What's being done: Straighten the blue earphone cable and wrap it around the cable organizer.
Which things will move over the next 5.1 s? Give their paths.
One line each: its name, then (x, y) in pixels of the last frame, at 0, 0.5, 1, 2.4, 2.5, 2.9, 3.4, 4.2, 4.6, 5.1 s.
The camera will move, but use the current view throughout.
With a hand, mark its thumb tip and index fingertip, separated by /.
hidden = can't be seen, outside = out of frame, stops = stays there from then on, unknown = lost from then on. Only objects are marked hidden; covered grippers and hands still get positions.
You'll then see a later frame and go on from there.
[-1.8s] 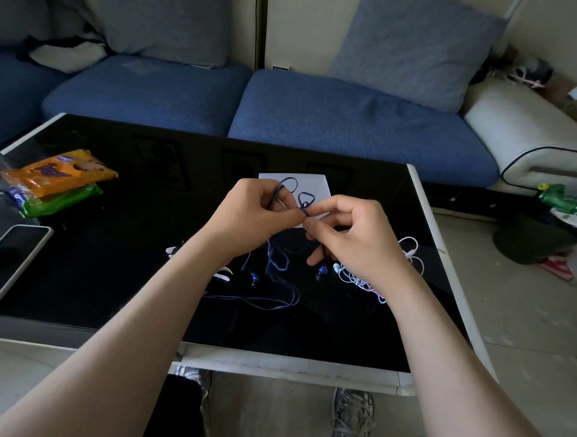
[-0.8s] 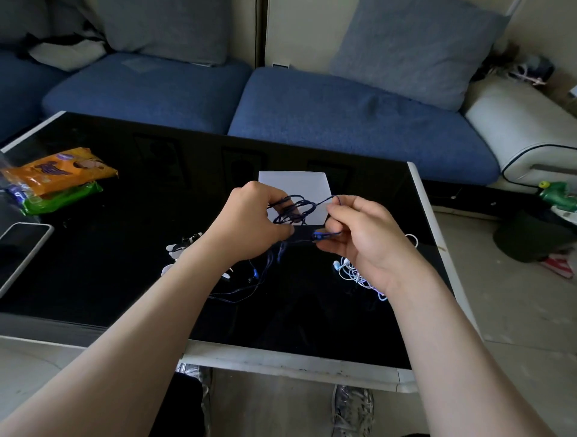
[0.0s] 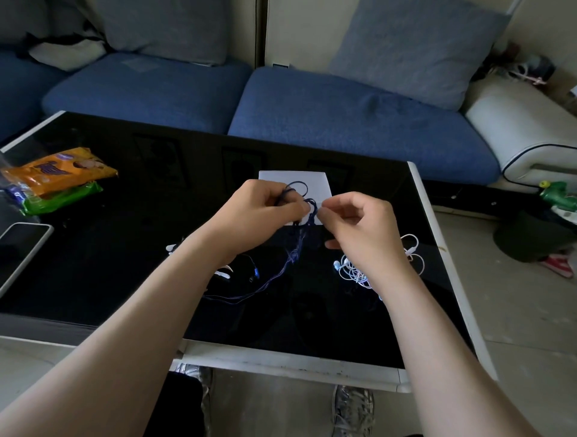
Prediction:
blue wired earphones: (296, 230) (286, 237) (291, 227) (291, 221) (294, 223) (300, 234) (274, 263) (270, 268) (275, 274) (286, 270)
left hand: (306, 206)/(300, 218) (300, 200)/(289, 217) (293, 205)/(275, 225) (278, 220)/(274, 223) (283, 229)/(280, 223) (291, 235)/(276, 180) (264, 183)/(271, 185) (285, 200)/(287, 194) (274, 199)/(268, 209) (280, 167)/(291, 172)
right hand: (326, 210)/(323, 208) (310, 227)/(307, 213) (318, 223)/(311, 215) (321, 205)/(320, 208) (332, 200)/(336, 195) (332, 218)/(330, 193) (347, 235)/(331, 236) (359, 192)/(360, 205) (395, 231)/(379, 209) (276, 250)/(282, 232)

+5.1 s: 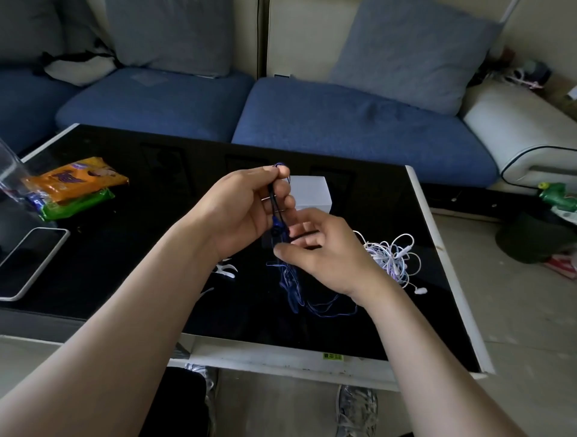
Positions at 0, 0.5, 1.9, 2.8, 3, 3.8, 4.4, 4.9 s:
blue wired earphones: (287, 266) (294, 268) (306, 291) (302, 296) (304, 296) (299, 293) (302, 298) (298, 284)
left hand: (279, 171)/(290, 175) (259, 165)/(272, 167) (299, 202)/(300, 229) (281, 212)/(291, 204) (278, 222)/(297, 218) (287, 202)/(303, 207) (284, 215)/(298, 222) (304, 210)/(322, 237)
right hand: (277, 247)/(282, 231) (311, 227)/(294, 227) (323, 213)/(321, 227) (285, 248)/(287, 273) (297, 231)/(295, 249) (296, 253)/(295, 271) (282, 260)/(292, 275) (332, 193)/(331, 215)

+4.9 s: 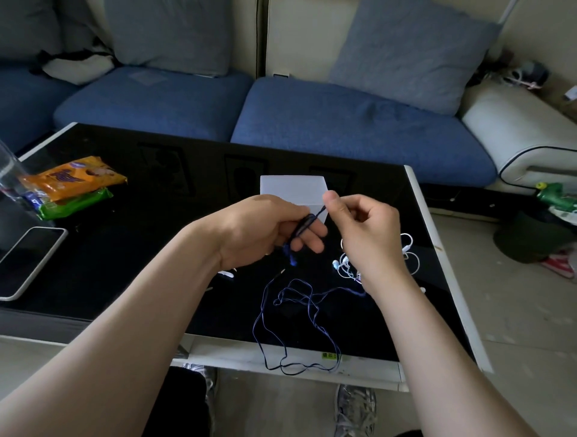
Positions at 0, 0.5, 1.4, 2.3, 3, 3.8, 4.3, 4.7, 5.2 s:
blue wired earphones: (298, 284) (294, 287) (298, 227) (299, 230) (293, 226) (295, 214) (305, 200) (291, 218) (298, 196)
left hand: (303, 210)/(321, 236) (283, 188)/(294, 184) (301, 179)/(312, 192) (310, 205)/(320, 221) (294, 207)/(307, 233) (282, 213)/(300, 225) (290, 192)/(322, 191) (282, 218)/(298, 229) (288, 191)/(316, 194)
right hand: (331, 193)/(330, 215) (290, 231)/(284, 256) (333, 207)/(318, 220) (332, 194)/(328, 212) (326, 203)/(321, 214) (319, 210)/(311, 225) (320, 215)/(310, 234) (306, 221)/(299, 239) (324, 212)/(311, 218)

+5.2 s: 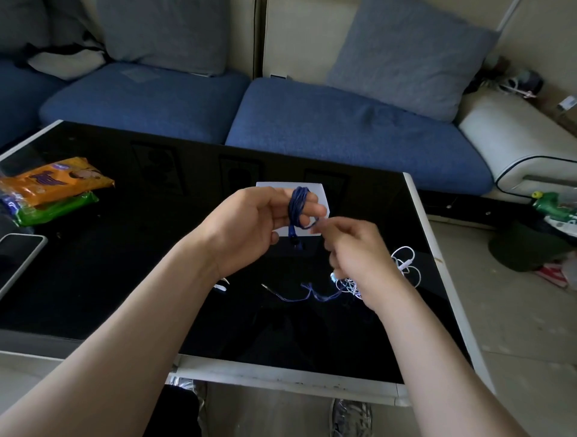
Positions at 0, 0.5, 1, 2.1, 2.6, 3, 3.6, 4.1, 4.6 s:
blue wired earphones: (297, 209) (291, 232) (287, 207) (301, 220) (294, 211) (302, 241) (281, 226) (264, 199) (261, 193)
left hand: (287, 203)/(317, 208) (279, 229)/(300, 244) (273, 204)/(303, 202) (290, 237)/(311, 232) (287, 205)/(302, 220) (304, 232)/(311, 252) (282, 207)/(292, 221) (249, 181)/(257, 203) (243, 177)/(263, 202)
right hand: (324, 225)/(310, 232) (318, 215)/(316, 241) (309, 245)/(294, 259) (316, 198)/(310, 224) (298, 232)/(302, 255) (317, 215)/(316, 219) (302, 210)/(290, 204) (267, 205)/(265, 191) (257, 200)/(259, 192)

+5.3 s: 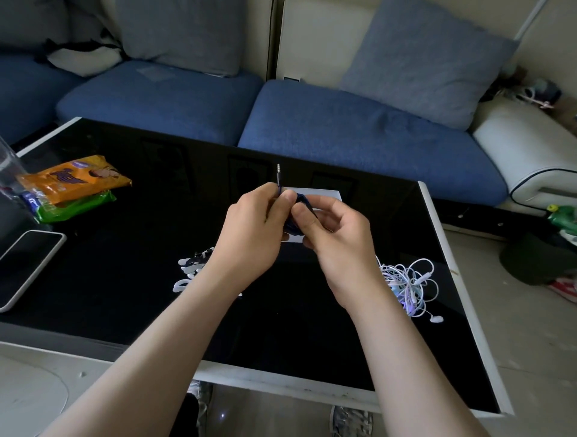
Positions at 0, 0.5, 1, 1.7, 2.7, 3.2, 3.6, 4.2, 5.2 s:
blue wired earphones: (298, 214) (252, 212) (256, 218) (280, 215) (322, 241) (317, 240) (325, 235) (325, 231) (312, 211)
black cable organizer: hidden (206, 315) (247, 279) (314, 218) (347, 249) (340, 240) (337, 234) (336, 229) (311, 210)
left hand: (290, 189)/(294, 212) (237, 188)/(246, 213) (241, 192)/(249, 217) (265, 189)/(276, 212) (323, 213)/(321, 240) (324, 212)/(330, 226) (325, 219)/(336, 221) (327, 203)/(338, 219) (287, 188)/(306, 188)
right hand: (300, 206)/(302, 198) (232, 291)/(215, 280) (205, 326)/(200, 303) (315, 217)/(317, 210) (332, 242)/(329, 232) (336, 241)/(334, 222) (323, 235)/(340, 227) (316, 231)/(329, 206) (301, 233)/(311, 211)

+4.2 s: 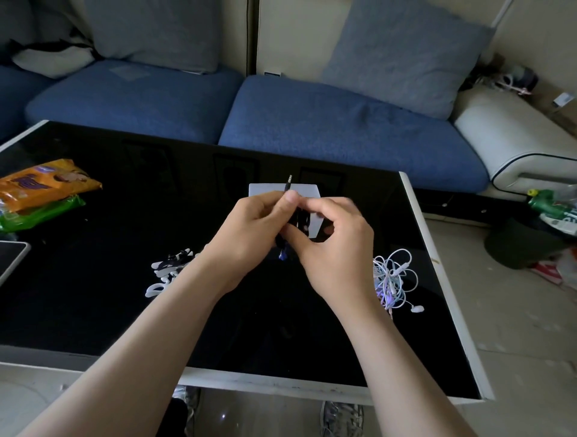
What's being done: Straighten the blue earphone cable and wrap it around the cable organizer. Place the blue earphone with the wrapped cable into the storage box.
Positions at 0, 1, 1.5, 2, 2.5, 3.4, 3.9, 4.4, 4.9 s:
blue wired earphones: (294, 225) (281, 205) (283, 208) (285, 217) (282, 220) (290, 222) (287, 233) (270, 218) (246, 208)
black cable organizer: (303, 223) (279, 204) (281, 207) (281, 217) (280, 216) (285, 223) (284, 233) (278, 226) hidden
left hand: (293, 196)/(307, 212) (254, 183)/(274, 182) (255, 192)/(272, 191) (265, 197)/(282, 191) (256, 194)/(277, 198) (263, 207)/(266, 208) (274, 212)/(284, 215) (285, 197)/(286, 207) (258, 207)/(255, 212)
right hand: (285, 226)/(297, 200) (269, 229)/(281, 206) (294, 222)/(296, 205) (302, 218)/(299, 196) (288, 222)/(280, 202) (295, 231)/(288, 206) (293, 237)/(284, 212) (268, 224)/(269, 195) (293, 227)/(290, 204)

